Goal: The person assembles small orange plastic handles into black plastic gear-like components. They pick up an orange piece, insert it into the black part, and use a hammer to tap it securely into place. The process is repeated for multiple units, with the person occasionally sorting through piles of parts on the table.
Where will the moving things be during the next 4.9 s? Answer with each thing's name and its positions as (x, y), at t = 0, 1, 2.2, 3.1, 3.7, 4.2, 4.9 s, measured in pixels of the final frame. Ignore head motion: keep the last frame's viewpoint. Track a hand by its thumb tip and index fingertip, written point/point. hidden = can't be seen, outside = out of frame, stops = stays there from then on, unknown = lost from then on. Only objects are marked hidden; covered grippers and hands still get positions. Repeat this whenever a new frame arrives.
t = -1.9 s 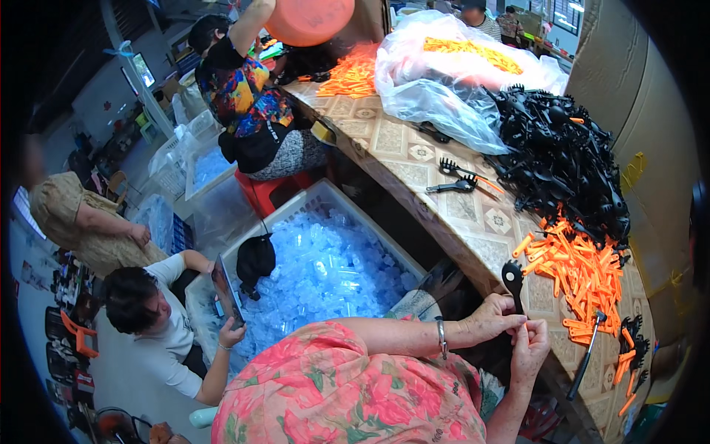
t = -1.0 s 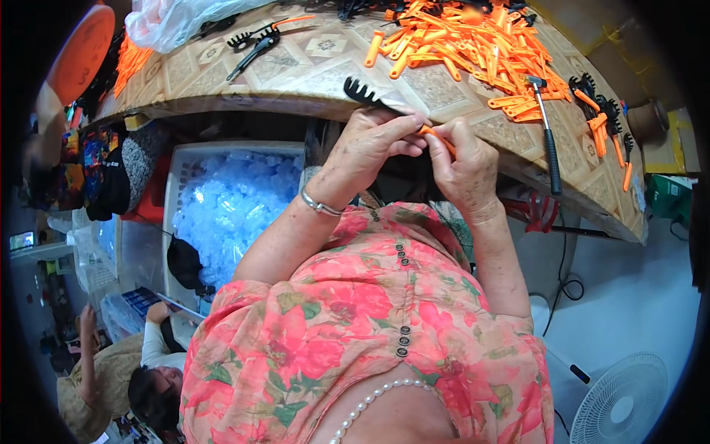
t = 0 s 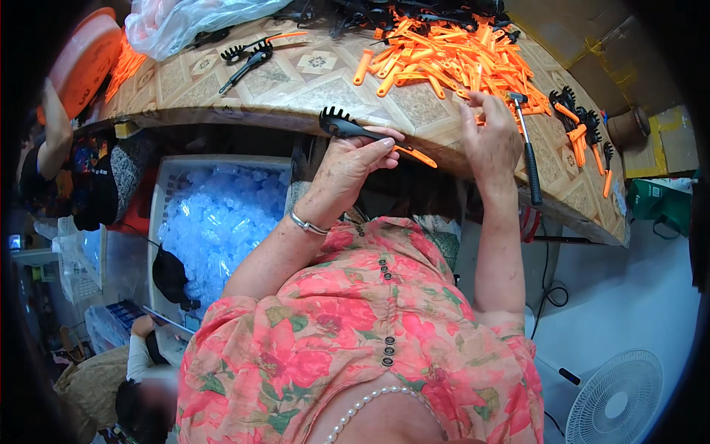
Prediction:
black pasta server with orange handle: (371, 134) (359, 127) (359, 123) (341, 123) (355, 118) stops
left hand: (391, 141)/(399, 135) (378, 133)/(386, 124) (378, 130)/(387, 120) (360, 128)/(369, 118) (372, 124)/(380, 114) stops
right hand: (460, 108)/(472, 100) (448, 85)/(451, 81) (426, 54)/(428, 38) (423, 33)/(423, 28) (482, 48)/(500, 46) (477, 38)/(473, 39) (490, 41)/(492, 33)

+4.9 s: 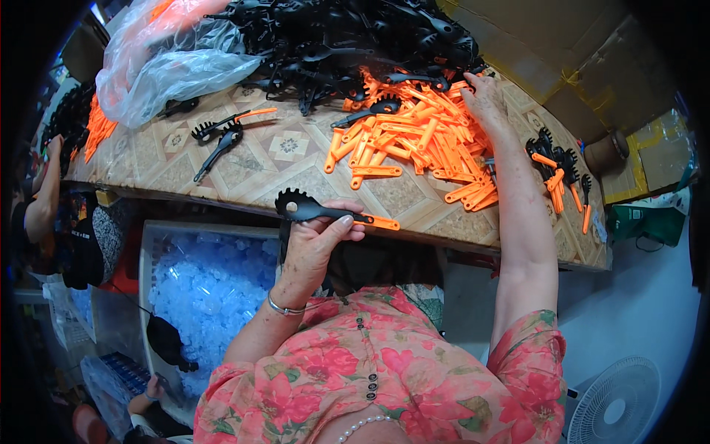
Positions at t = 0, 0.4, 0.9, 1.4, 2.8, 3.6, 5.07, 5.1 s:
black pasta server with orange handle: (332, 212) (331, 213) (330, 213) (330, 214) (332, 216) (318, 205) (311, 208) (311, 206)
left hand: (347, 219)/(355, 206) (347, 221)/(356, 208) (347, 218)/(355, 206) (348, 220)/(355, 207) (350, 222)/(357, 209) (338, 208)/(344, 194) (326, 209)/(333, 195) (327, 209)/(333, 196)
right hand: (461, 90)/(463, 79) (468, 98)/(472, 100) (464, 106)/(462, 96) (450, 102)/(450, 96) (426, 160)/(426, 146) (395, 198)/(379, 179) (391, 76)/(382, 61) (390, 76)/(384, 60)

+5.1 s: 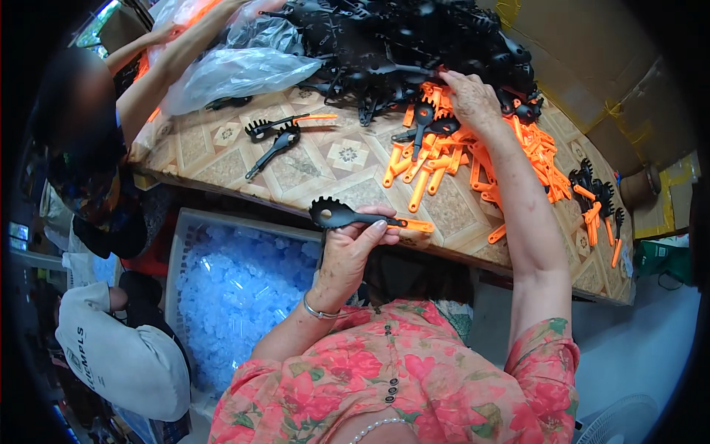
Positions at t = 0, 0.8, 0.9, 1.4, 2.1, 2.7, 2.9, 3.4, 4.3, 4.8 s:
black pasta server with orange handle: (365, 218) (378, 219) (374, 220) (367, 216) (356, 225) (241, 203) (228, 210) (235, 212) (264, 165) (266, 163)
black pasta server with orange handle: (286, 120) (286, 120) (286, 120) (286, 120) (286, 120) (286, 120) (286, 120) (288, 131) (271, 137) (299, 148)
orange plastic handle: hidden hidden (427, 91) (471, 96) hidden hidden hidden hidden hidden hidden
bunch of orange plastic handles: hidden hidden hidden hidden (220, 94) (220, 94) (220, 94) (234, 106) (242, 106) (266, 105)
left hand: (381, 223)/(388, 210) (392, 225)/(401, 214) (388, 221)/(397, 210) (383, 221)/(390, 209) (373, 231)/(379, 216) (254, 197)/(255, 185) (239, 202)/(240, 190) (248, 203)/(248, 190) (278, 157)/(279, 147) (280, 155)/(283, 147)
right hand: (447, 94)/(441, 77) (422, 110)/(445, 89) (420, 105)/(438, 80) (478, 117)/(475, 76) (475, 140)/(477, 124) (287, 108)/(280, 79) (270, 97)/(254, 72) (312, 109)/(304, 86) (206, 119)/(193, 86) (254, 122)/(244, 101)

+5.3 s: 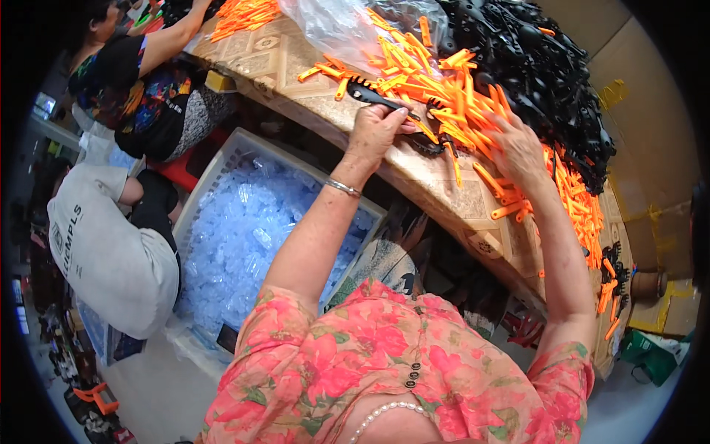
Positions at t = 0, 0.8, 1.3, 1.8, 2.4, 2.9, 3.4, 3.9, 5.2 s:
black pasta server with orange handle: (385, 102) (388, 135) (397, 133) (384, 124) (384, 118) (387, 117) (376, 106) (391, 124) (395, 131)
black pasta server with orange handle: (449, 150) (471, 165) (483, 174) hidden hidden hidden hidden hidden hidden
bunch of orange plastic handles: (455, 100) (449, 92) (500, 133) (529, 164) (521, 138) (521, 138) (524, 158) (525, 147) (525, 147)
left hand: (406, 109)/(412, 108) (410, 143)/(415, 135) (416, 134)/(419, 127) (404, 123)/(408, 116) (401, 117)/(404, 108) (403, 117)/(407, 111) (397, 106)/(403, 101) (411, 130)/(415, 127) (412, 134)/(418, 124)
right hand: (494, 145)/(485, 129) (326, 98)/(313, 78) (471, 122)/(464, 115) (516, 151)/(512, 135) (384, 75)/(398, 30) (441, 84)/(436, 71) (516, 159)/(520, 137) (372, 81)/(367, 77) (417, 30)/(409, 8)

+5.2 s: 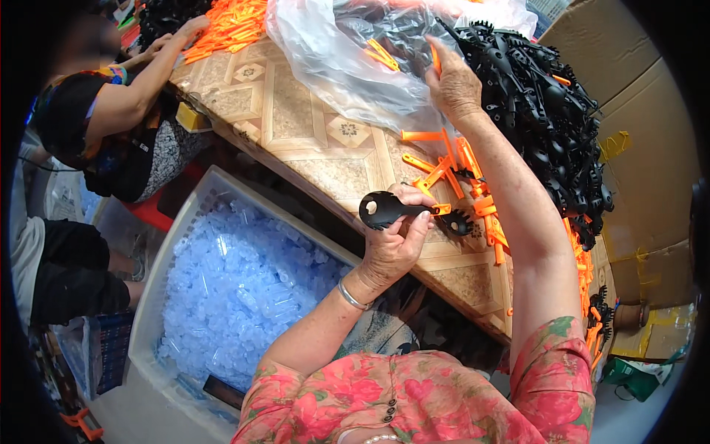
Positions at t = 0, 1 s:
black pasta server with orange handle: (407, 210) (398, 197)
right hand: (430, 71)/(424, 43) (425, 158)/(423, 145)

